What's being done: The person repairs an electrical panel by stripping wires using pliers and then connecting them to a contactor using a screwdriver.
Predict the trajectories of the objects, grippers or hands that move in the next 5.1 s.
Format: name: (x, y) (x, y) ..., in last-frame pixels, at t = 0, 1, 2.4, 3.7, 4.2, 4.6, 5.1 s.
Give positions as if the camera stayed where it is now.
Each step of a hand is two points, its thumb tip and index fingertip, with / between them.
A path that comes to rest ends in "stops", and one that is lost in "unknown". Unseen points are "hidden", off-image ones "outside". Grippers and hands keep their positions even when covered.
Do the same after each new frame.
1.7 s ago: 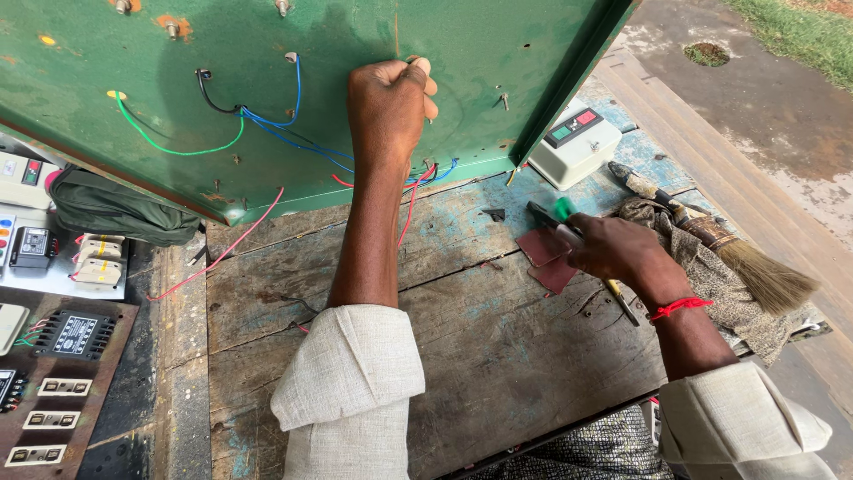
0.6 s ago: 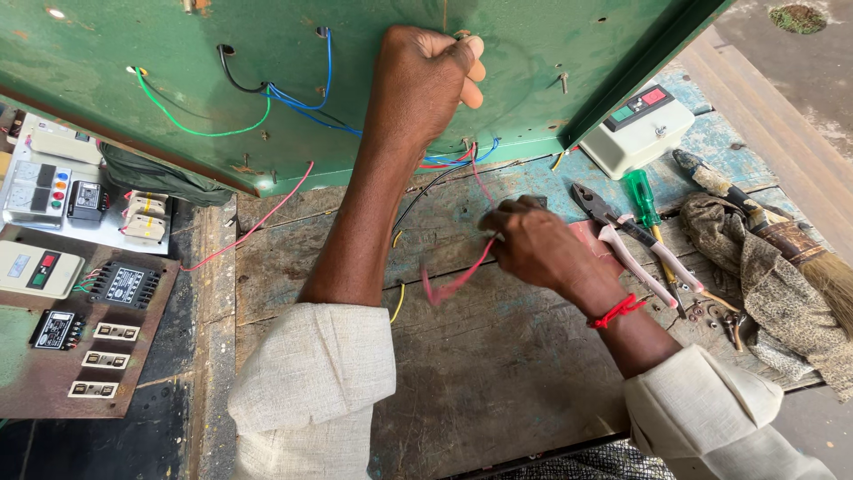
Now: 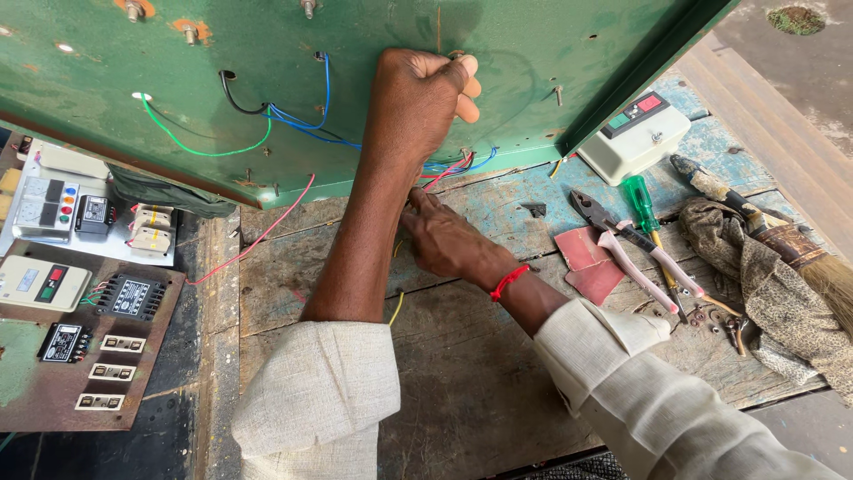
green metal electrical panel: (346, 60) (351, 60) (372, 86) outside outside (407, 454) (411, 415)
long red wire: (437, 180) (471, 273) (493, 280) hidden hidden hidden hidden
left hand: (471, 60)/(474, 93) (469, 55)/(476, 86) (468, 81)/(478, 92) unknown
right hand: (413, 232)/(399, 206) (479, 188)/(467, 185) (647, 167)/(610, 156) (779, 439)/(716, 408) outside outside outside

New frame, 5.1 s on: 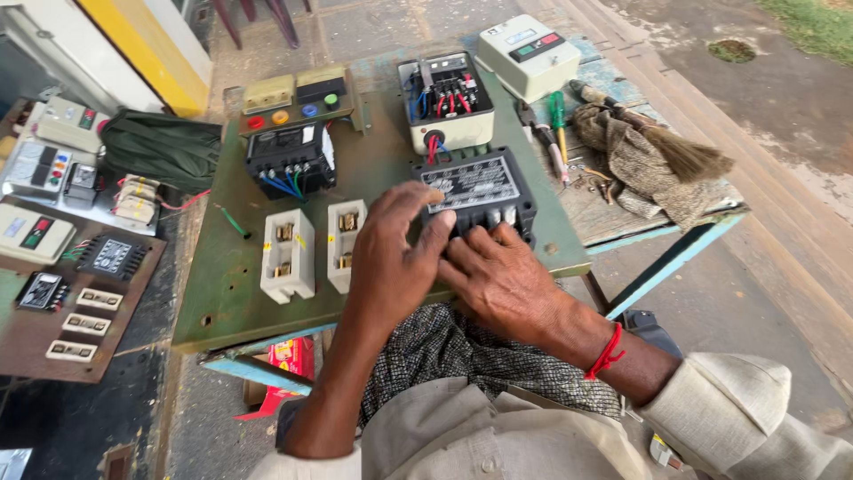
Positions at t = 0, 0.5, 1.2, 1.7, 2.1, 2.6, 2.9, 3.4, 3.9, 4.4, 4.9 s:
green metal electrical panel: (373, 193) (380, 224) (397, 223) stops
green-handled screwdriver: (560, 128) (563, 132) (571, 116) (532, 49) (498, 6) (467, 1) outside outside outside outside outside
left hand: (446, 215)/(436, 196) (470, 201)/(465, 179) (489, 218)/(487, 200) (485, 211)/(480, 182) (450, 95)/(458, 77) (487, 91)/(484, 88) (484, 98)/(480, 94) (478, 95)/(480, 94) (478, 100)/(480, 96) stops
right hand: (459, 298)/(445, 265) (556, 150)/(559, 146) (577, 125)/(590, 120) (565, 24)/(543, 34) outside/(524, 6) outside outside outside outside outside outside/(486, 10)

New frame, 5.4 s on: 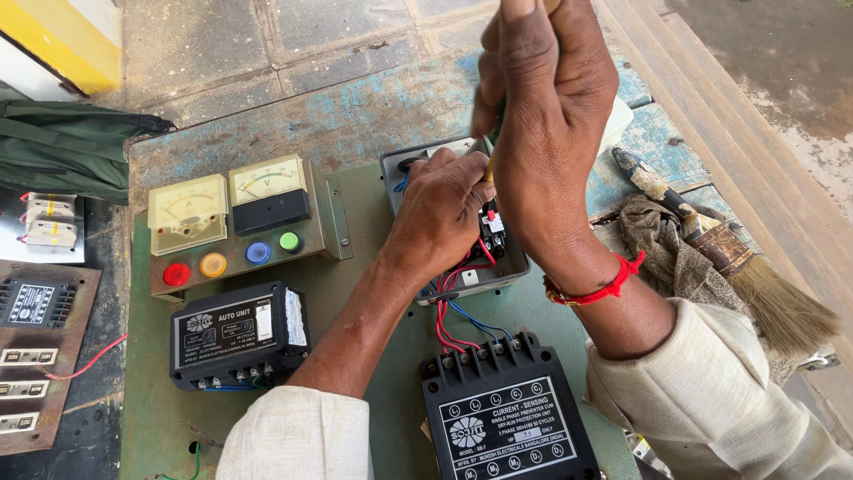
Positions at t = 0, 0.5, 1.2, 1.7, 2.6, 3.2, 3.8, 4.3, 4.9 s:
green-handled screwdriver: (492, 144) (500, 169) (511, 131) (541, 128) (534, 153) (524, 162) (521, 148) (514, 159) (514, 163)
left hand: (498, 186)/(492, 181) (508, 201)/(495, 196) (506, 170)/(512, 166) (529, 179)/(510, 171) (509, 207)/(504, 197) (506, 204)/(498, 191) (509, 201)/(488, 199) (512, 191)/(504, 193) (499, 197)/(498, 189)
right hand: (529, 13)/(500, 64) (525, 18)/(566, 124) outside/(481, 90) outside/(519, 70) (568, 6)/(513, 97) (553, 21)/(515, 106) (556, 4)/(527, 102) (519, 18)/(495, 121) (549, 26)/(483, 112)

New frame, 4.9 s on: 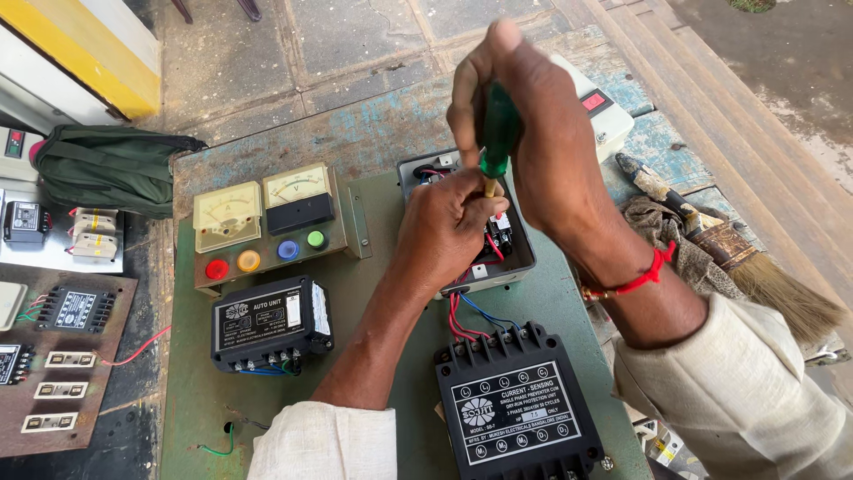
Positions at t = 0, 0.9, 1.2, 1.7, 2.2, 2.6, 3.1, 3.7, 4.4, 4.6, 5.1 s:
green-handled screwdriver: (493, 163) (481, 158) (480, 162) (489, 168) (484, 161) (486, 167) (493, 167) (474, 164) (478, 177) (470, 172) (479, 161)
left hand: (496, 199)/(495, 193) (486, 198)/(489, 189) (487, 198)/(488, 192) (491, 198)/(494, 179) (493, 193)/(484, 199) (496, 198)/(489, 194) (493, 202)/(488, 199) (484, 206)/(483, 202) (484, 209)/(483, 203) (482, 207)/(481, 206) (492, 196)/(479, 187)
right hand: (512, 47)/(467, 121) (487, 50)/(464, 101) (479, 62)/(462, 111) (492, 72)/(486, 122) (465, 39)/(473, 134) (474, 39)/(461, 133) (511, 29)/(481, 113) (497, 33)/(467, 117) (471, 47)/(474, 134) (454, 51)/(463, 135) (484, 59)/(463, 118)

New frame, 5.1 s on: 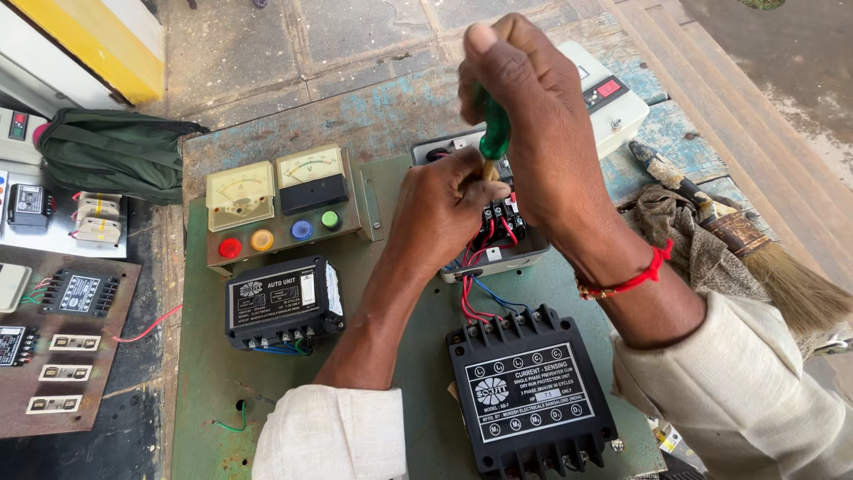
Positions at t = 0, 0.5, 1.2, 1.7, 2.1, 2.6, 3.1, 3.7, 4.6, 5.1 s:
green-handled screwdriver: (493, 147) (493, 149) (573, 133) (602, 261) (528, 246) (531, 250) (537, 257) (659, 187) (605, 198) (592, 204)
short red wire: (508, 231) (508, 231) (508, 231) (499, 228) (496, 238) (490, 234) (492, 241) (494, 252) stops
left hand: (499, 187)/(486, 179) (505, 187)/(495, 161) (466, 211)/(470, 212) (472, 246)/(478, 247) (472, 242)/(470, 227) (475, 254)/(474, 230) (479, 259)/(481, 228) (470, 241)/(481, 252) (470, 243)/(474, 239) (468, 245)/(471, 241)
right hand: (503, 42)/(477, 104) (501, 27)/(481, 111) (505, 145)/(522, 161) (499, 245)/(519, 242) (505, 255)/(514, 249) (500, 257)/(498, 234) (503, 265)/(498, 243) (731, 88)/(703, 113) (727, 130)/(680, 160) (696, 128)/(659, 173)

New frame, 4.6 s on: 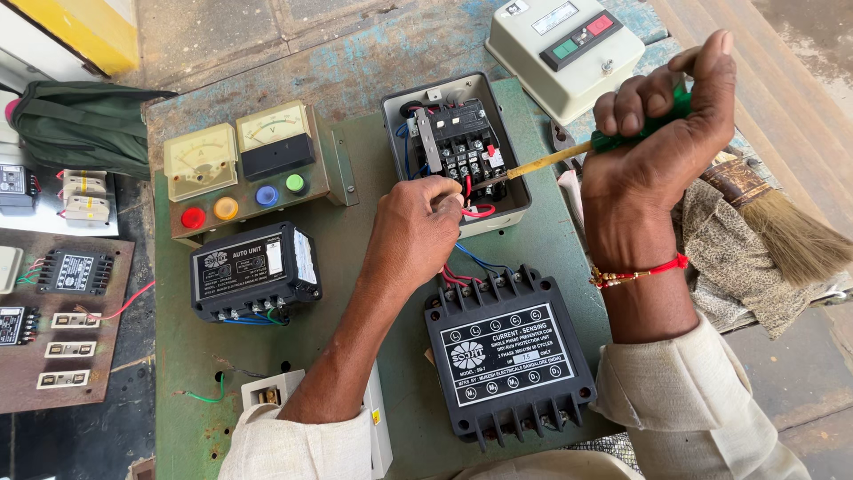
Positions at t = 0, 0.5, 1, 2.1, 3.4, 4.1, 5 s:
green-handled screwdriver: (597, 143) (582, 148) (574, 150) (628, 148) (538, 40) (508, 39) (492, 54)
left hand: (457, 198)/(461, 195) (455, 200)/(460, 197) (459, 199)/(459, 195) (484, 228)/(463, 217) (504, 119)/(504, 104) (498, 117)/(492, 109) (501, 121)/(494, 109)
right hand: (730, 56)/(678, 95) (694, 54)/(654, 109) (673, 52)/(641, 105) (762, 49)/(694, 114) outside outside/(527, 7) outside/(466, 14)

